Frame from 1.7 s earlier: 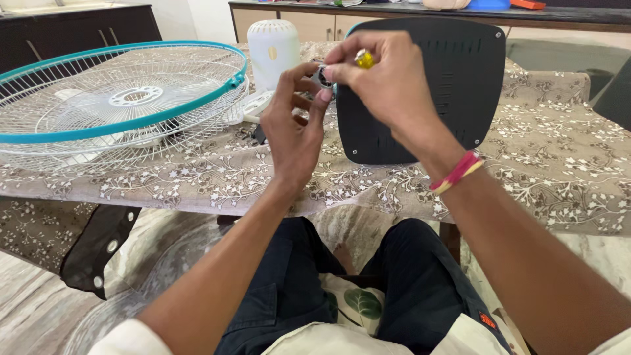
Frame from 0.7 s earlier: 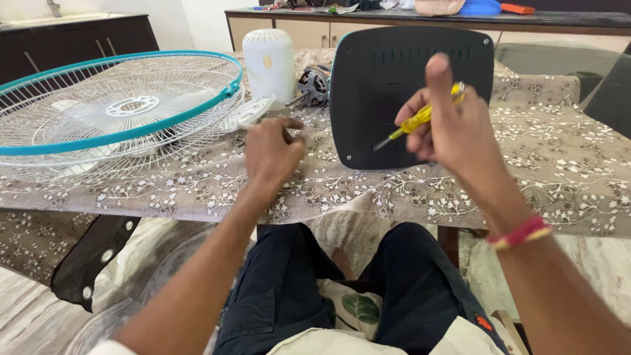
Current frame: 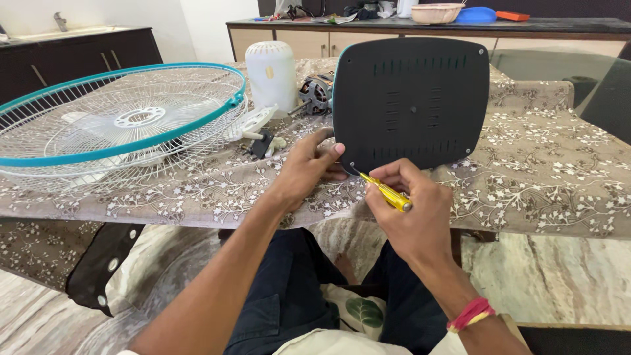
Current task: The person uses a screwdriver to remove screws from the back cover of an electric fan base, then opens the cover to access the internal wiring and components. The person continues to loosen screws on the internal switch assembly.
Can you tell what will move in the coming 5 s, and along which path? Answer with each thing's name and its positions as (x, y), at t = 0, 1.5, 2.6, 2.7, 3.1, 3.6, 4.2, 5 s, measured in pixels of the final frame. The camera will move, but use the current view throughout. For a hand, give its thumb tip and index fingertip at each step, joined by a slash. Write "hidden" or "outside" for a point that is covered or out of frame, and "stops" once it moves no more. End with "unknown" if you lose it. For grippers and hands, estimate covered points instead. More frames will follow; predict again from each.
yellow-handled screwdriver: (385, 191) (384, 187) (385, 173) (386, 174) (385, 171) (383, 176) (388, 174) (403, 157)
left hand: (341, 145)/(341, 135) (345, 164)/(336, 133) (345, 163)/(333, 132) (345, 163)/(335, 133) (345, 164)/(334, 133) (347, 163)/(337, 136) (346, 164)/(333, 131) (352, 172)/(354, 156)
right hand: (371, 183)/(375, 177) (375, 190)/(365, 180) (383, 165)/(399, 168) (381, 159)/(395, 161) (368, 174)/(396, 163) (384, 182)/(387, 164) (392, 172)/(391, 171) (400, 167)/(412, 161)

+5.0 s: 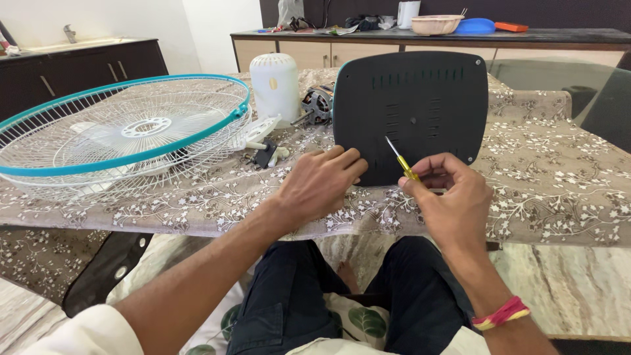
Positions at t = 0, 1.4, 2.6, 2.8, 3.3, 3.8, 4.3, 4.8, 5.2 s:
yellow-handled screwdriver: (406, 168) (404, 170) (402, 174) (402, 174) (403, 175) (412, 164) (518, 109) (519, 85) (517, 80)
black vented base cover: (412, 119) (410, 121) (393, 122) (393, 122) (393, 122) (393, 122) (394, 124) (400, 121) (399, 120)
left hand: (355, 182)/(358, 167) (352, 171)/(332, 190) (305, 182)/(313, 174) (305, 184)/(311, 176) (289, 177)/(298, 174) (275, 140)/(279, 136) (358, 146)/(327, 122) (365, 146)/(332, 127) (364, 146)/(335, 119)
right hand: (403, 178)/(415, 172) (403, 182)/(411, 174) (401, 185)/(409, 178) (401, 185)/(409, 179) (402, 187)/(409, 181) (420, 172)/(422, 167) (515, 103)/(528, 101) (501, 69)/(517, 73) (504, 67)/(522, 70)

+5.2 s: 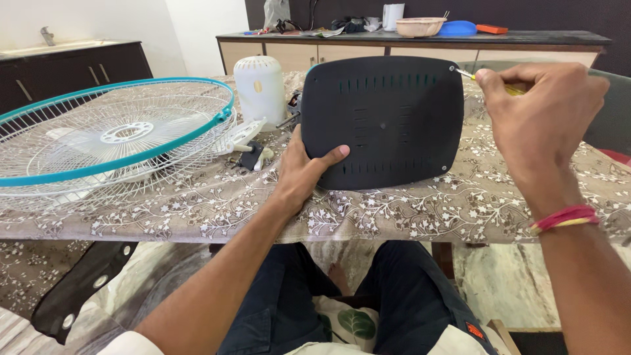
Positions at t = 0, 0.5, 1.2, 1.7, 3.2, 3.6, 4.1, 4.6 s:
yellow-handled screwdriver: (495, 84) (496, 79) (491, 65) (498, 62) (500, 72) (500, 64) (497, 65) (493, 69)
right hand: (482, 71)/(499, 74) (480, 70)/(501, 75) (480, 74)/(489, 57) (489, 67)/(490, 61) (493, 57)/(513, 56) (498, 68)/(508, 61) (506, 61)/(510, 59) (498, 58)/(508, 55)

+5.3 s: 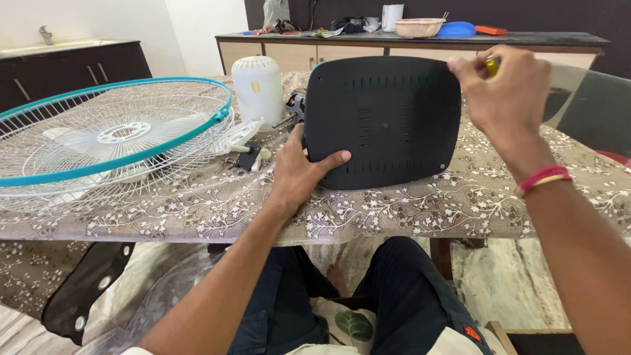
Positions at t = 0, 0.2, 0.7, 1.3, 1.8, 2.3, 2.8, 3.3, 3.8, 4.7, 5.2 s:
yellow-handled screwdriver: (492, 64) (477, 63) (467, 67) (355, 169) (387, 160) (492, 131) (490, 176) (482, 190) (474, 174) (483, 169) (481, 170)
small silver screw: (449, 65) (428, 77) (376, 108) (306, 148) hidden hidden hidden hidden hidden hidden hidden
left hand: (350, 157)/(317, 131) (349, 157)/(315, 130) (348, 148)/(305, 120) (304, 147)/(300, 141) (255, 155)/(257, 148) (275, 153)/(275, 151) (340, 146)/(318, 131) (346, 155)/(319, 132) (348, 171)/(321, 133) stops
right hand: (457, 61)/(470, 72) (456, 65)/(465, 76) (443, 71)/(447, 70) (313, 144)/(310, 158) (368, 110)/(355, 135) (501, 111)/(493, 126) (496, 179)/(497, 176) (482, 186)/(481, 183) (470, 176)/(469, 168) (465, 174)/(487, 160) (464, 172)/(484, 153)

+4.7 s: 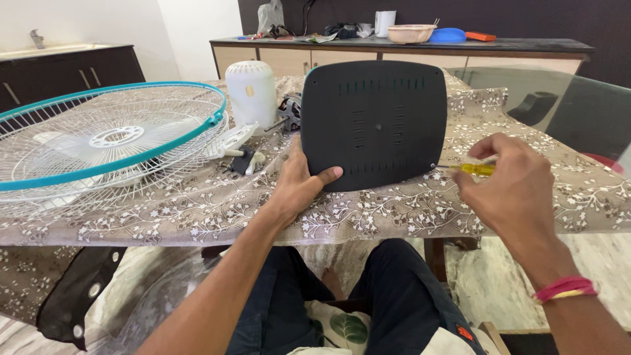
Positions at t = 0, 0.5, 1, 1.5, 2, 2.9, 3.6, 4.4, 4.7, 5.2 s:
yellow-handled screwdriver: (471, 169) (469, 170) (465, 179) (469, 158) (452, 155) (449, 158) (442, 149) (331, 149) (360, 144) (473, 94)
small silver screw: (433, 166) (431, 164) (433, 165) (431, 165) (431, 166) (431, 167) (373, 163) (299, 157) hidden hidden
left hand: (340, 172)/(311, 137) (339, 172)/(313, 139) (340, 172)/(314, 139) (341, 171)/(314, 137) (342, 172)/(315, 138) (341, 172)/(316, 140) (339, 171)/(298, 128) (298, 154)/(295, 157) (242, 160)/(243, 161) (256, 157)/(260, 153)
right hand: (454, 174)/(475, 160) (453, 171)/(471, 153) (463, 189)/(467, 171) (434, 165)/(449, 173) (435, 162)/(450, 172) (427, 173)/(438, 167) (412, 162)/(420, 165) (310, 149)/(301, 167) (335, 154)/(334, 155) (437, 104)/(440, 98)

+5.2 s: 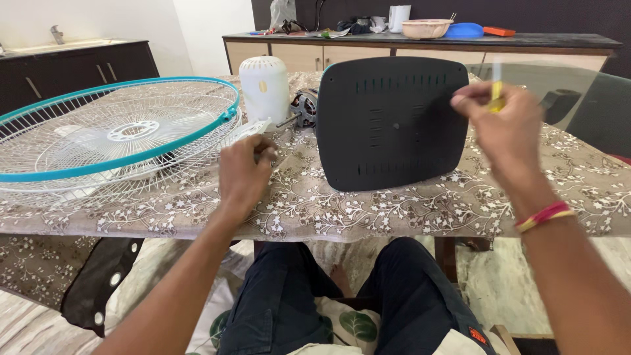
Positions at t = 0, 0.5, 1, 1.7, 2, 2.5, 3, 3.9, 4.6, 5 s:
yellow-handled screwdriver: (496, 92) (484, 60) (488, 65) (499, 65) (513, 57) (466, 85) (494, 92) hidden (523, 159) hidden
black vented base cover: (395, 124) (393, 124) (396, 124) (392, 125) (386, 133) (263, 152) (234, 106) (332, 123) (323, 162) (323, 161)
teal fan base housing: (393, 122) (393, 122) (393, 122) (393, 122) (393, 122) (393, 122) (393, 122) (445, 93) (459, 126) (459, 122)
left hand: (271, 152)/(275, 148) (337, 135)/(314, 95) (350, 155)/(313, 91) (344, 156)/(302, 96) (307, 145)/(300, 126) (176, 154)/(160, 148) (205, 153)/(189, 149) (299, 150)/(306, 142) (308, 196)/(313, 180) (300, 195)/(311, 178)
right hand: (457, 102)/(460, 95) (442, 107)/(473, 81) (443, 108)/(476, 81) (439, 116)/(479, 69) (460, 89)/(466, 78) (418, 113)/(420, 108) (454, 109)/(482, 93) (484, 114)/(485, 116) (505, 107)/(498, 134) (496, 109)/(498, 139)

